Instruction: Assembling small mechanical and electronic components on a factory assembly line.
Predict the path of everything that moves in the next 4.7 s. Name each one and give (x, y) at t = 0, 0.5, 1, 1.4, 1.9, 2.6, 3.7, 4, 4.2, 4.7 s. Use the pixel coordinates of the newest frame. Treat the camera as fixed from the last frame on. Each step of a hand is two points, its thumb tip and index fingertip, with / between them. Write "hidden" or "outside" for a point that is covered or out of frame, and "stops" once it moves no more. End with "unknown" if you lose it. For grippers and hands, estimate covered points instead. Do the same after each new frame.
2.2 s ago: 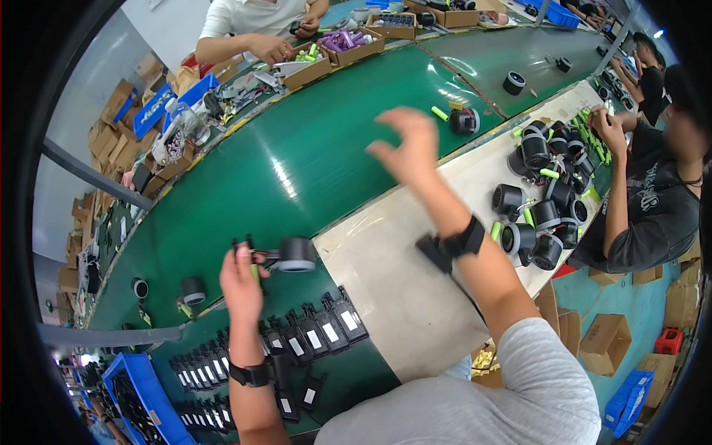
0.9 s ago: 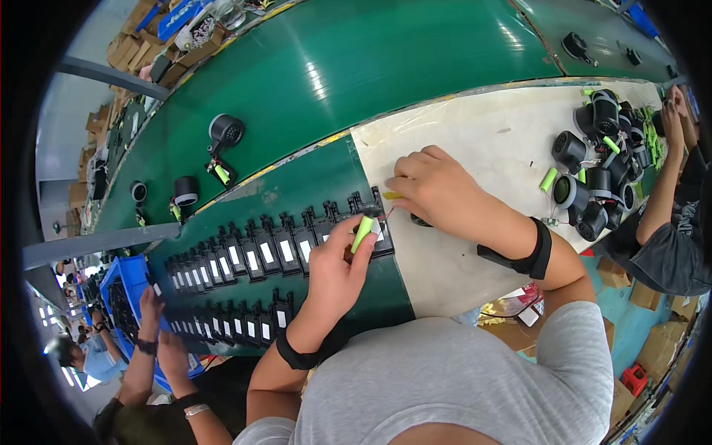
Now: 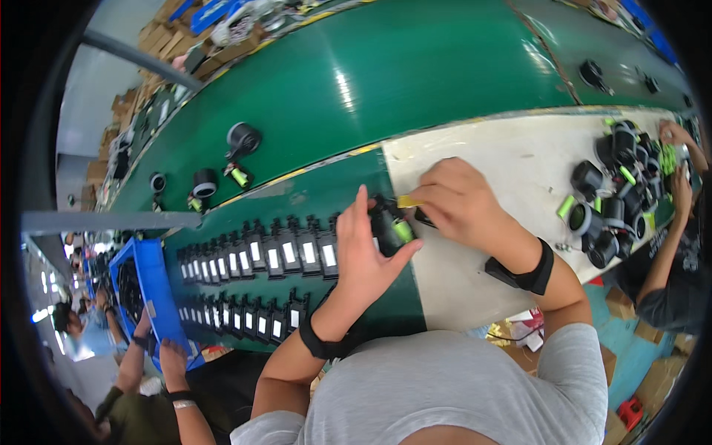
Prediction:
black fan head with wired battery: (426, 216) (429, 199) (427, 215) hidden hidden hidden (277, 122) stops
black fan head with wired battery: (586, 178) (586, 178) (586, 178) (586, 178) (586, 178) (586, 178) (486, 183) (518, 192) (518, 192) (446, 212)
black plastic handle shell: (390, 226) (380, 190) (392, 184) (395, 186) (400, 188) (416, 179) (275, 161) stops
left hand: (410, 241)/(368, 190) (389, 186)/(390, 169) (402, 204)/(400, 174) (416, 209)/(398, 176) (410, 204)/(401, 181) (400, 191)/(400, 174) (431, 224)/(437, 203) (439, 245)/(447, 228) (419, 263)/(427, 247) (377, 261)/(363, 256)
right hand: (426, 206)/(419, 199) (436, 176)/(426, 166) (416, 198)/(411, 190) (416, 198)/(409, 191) (414, 205)/(408, 196) (412, 197)/(410, 188) (482, 182)/(486, 166) (492, 236)/(484, 223) (482, 245)/(469, 231) (400, 237)/(394, 230)

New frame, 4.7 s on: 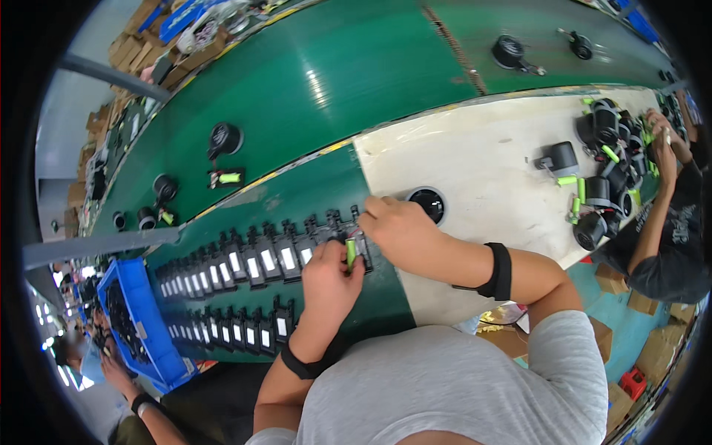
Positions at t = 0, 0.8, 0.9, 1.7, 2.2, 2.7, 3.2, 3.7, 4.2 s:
black fan head with wired battery: (425, 206) (394, 221) (393, 220) (364, 172) hidden hidden hidden hidden hidden
black plastic handle shell: (356, 247) (361, 207) (360, 207) (359, 211) (356, 213) (360, 207) (364, 204) (366, 203) (371, 196)
left hand: (359, 261)/(344, 257) (357, 196)/(364, 183) (354, 195)/(362, 182) (384, 225)/(368, 181) (389, 221)/(364, 186) (377, 211)/(368, 178) (382, 207)/(377, 179) (383, 209)/(377, 179) (380, 201)/(373, 176)
right hand: (380, 235)/(373, 227) (390, 203)/(379, 195) (389, 202)/(380, 194) (387, 218)/(383, 207) (382, 222)/(378, 208) (383, 210)/(375, 202) (391, 205)/(381, 201) (387, 210)/(380, 201) (385, 204)/(381, 195)

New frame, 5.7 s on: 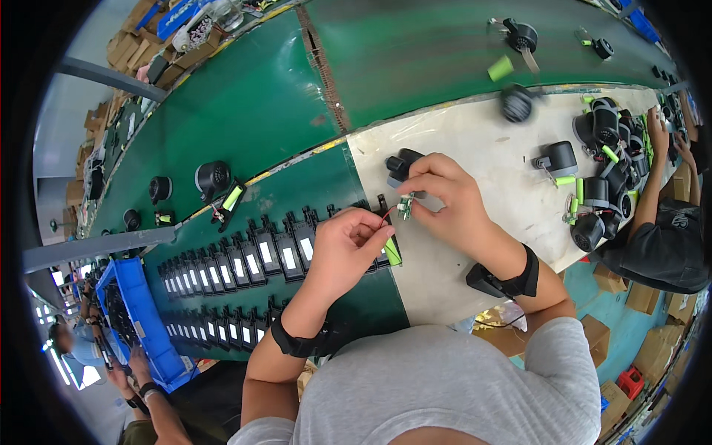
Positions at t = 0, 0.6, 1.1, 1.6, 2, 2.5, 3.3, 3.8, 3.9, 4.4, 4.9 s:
black fan head with wired battery: (405, 167) (384, 179) (390, 205) (386, 165) (387, 166) (394, 167) (310, 127) (290, 109) stops
black fan head with wired battery: (522, 37) (522, 37) (522, 37) (522, 37) (522, 37) (522, 37) (458, 102) (418, 144) (440, 148) (375, 198) (407, 190)
black plastic handle shell: (385, 239) (379, 238) (354, 224) (366, 187) (374, 187) (378, 188) (260, 138) (256, 144) stops
left hand: (387, 231)/(384, 227) (377, 234)/(362, 202) (359, 198)/(353, 170) (380, 193)/(378, 167) (390, 203)/(382, 170) (394, 198)/(381, 172) (272, 118)/(253, 116) (370, 171)/(366, 142) (372, 189)/(368, 175) (356, 249)/(346, 232) (356, 251)/(352, 240)
right hand: (417, 200)/(406, 190) (387, 235)/(382, 228) (399, 184)/(383, 172) (397, 194)/(391, 185) (398, 193)/(390, 187) (397, 199)/(388, 188) (434, 45)/(443, 14) (429, 173)/(417, 139) (444, 173)/(431, 143) (403, 213)/(378, 207) (395, 221)/(390, 217)

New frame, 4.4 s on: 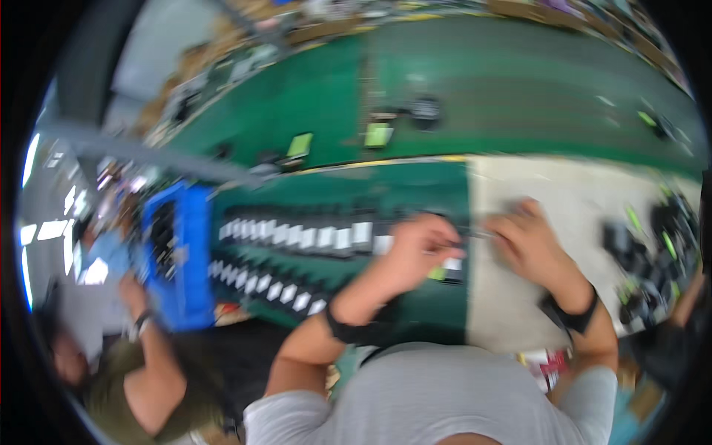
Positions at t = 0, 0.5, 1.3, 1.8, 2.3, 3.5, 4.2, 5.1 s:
black fan head with wired battery: (514, 214) (539, 216) hidden hidden (521, 217) hidden hidden (552, 186)
black plastic handle shell: (452, 258) (452, 258) (461, 230) (500, 203) (488, 198) (507, 201) (512, 198) (518, 199)
left hand: (452, 255)/(450, 237) (451, 257)/(452, 246) (473, 249)/(454, 196) (520, 220)/(500, 188) (483, 204)/(495, 184) (505, 211)/(503, 196) (507, 201)/(509, 181) (509, 205)/(511, 183)
right hand: (503, 238)/(488, 225) (495, 243)/(494, 238) (504, 225)/(495, 210) (538, 190)/(535, 177) (505, 211)/(504, 203) (508, 214)/(512, 205) (512, 210)/(514, 205) (515, 211)/(517, 206)

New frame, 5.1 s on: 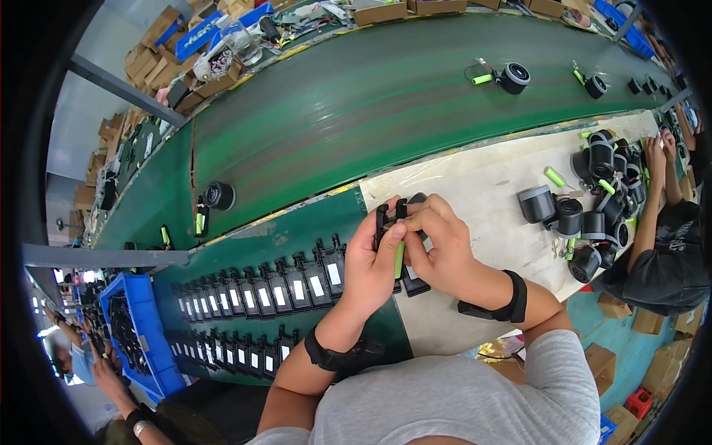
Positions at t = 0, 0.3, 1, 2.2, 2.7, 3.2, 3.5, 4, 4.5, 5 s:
black fan head with wired battery: (418, 204) (423, 202) (308, 170) (204, 240) stops
black fan head with wired battery: (514, 78) (514, 78) (508, 82) hidden (443, 218) hidden hidden hidden (423, 214) (362, 178)
black plastic handle shell: (390, 226) (394, 220) (282, 169) (223, 214) stops
black plastic handle shell: (415, 279) (415, 279) (415, 279) (416, 268) (391, 241) (379, 223) (386, 225) (393, 224) (396, 229) (406, 221)
left hand: (398, 225)/(397, 201) (394, 223)/(393, 200) (306, 166)/(271, 150) (422, 263)/(404, 240) (402, 224)/(399, 203) (388, 228)/(383, 204) (400, 235)/(388, 210) (411, 233)/(391, 206) (406, 232)/(397, 212) (410, 228)/(402, 210)
right hand: (408, 228)/(405, 224) (403, 225)/(400, 221) (474, 81)/(473, 74) (431, 236)/(424, 232) (421, 208)/(413, 198) (409, 228)/(403, 221) (408, 228)/(401, 221) (408, 230)/(401, 220) (409, 232)/(405, 227) (410, 230)/(410, 226)

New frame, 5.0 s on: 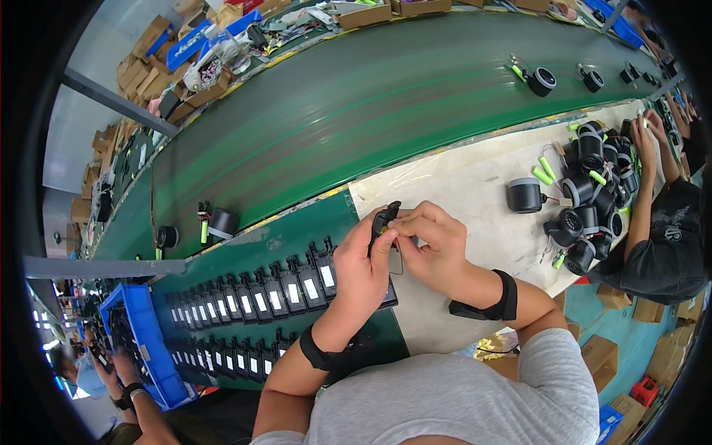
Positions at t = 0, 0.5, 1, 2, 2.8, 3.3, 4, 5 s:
black fan head with wired battery: (341, 184) (317, 170) (283, 180) stops
black fan head with wired battery: (523, 196) (520, 197) (450, 150) (423, 167) (423, 167) (413, 207) hidden hidden
black plastic handle shell: (383, 224) (265, 181) (239, 220) stops
black plastic handle shell: (388, 294) (388, 294) (388, 294) hidden (379, 283) (378, 257) (379, 245) (356, 240)
left hand: (395, 230)/(386, 212) (269, 170)/(262, 172) (414, 243)/(412, 233) (404, 274)/(412, 257) (387, 275)/(364, 253) (390, 237)/(388, 225) (404, 252)/(392, 225) (380, 236)/(382, 221)
right hand: (395, 232)/(393, 227) (508, 208)/(517, 174) (461, 140)/(447, 124) (453, 234)/(439, 227) (400, 258)/(394, 251) (422, 219)/(416, 214) (407, 244)/(400, 238) (387, 237)/(387, 233)

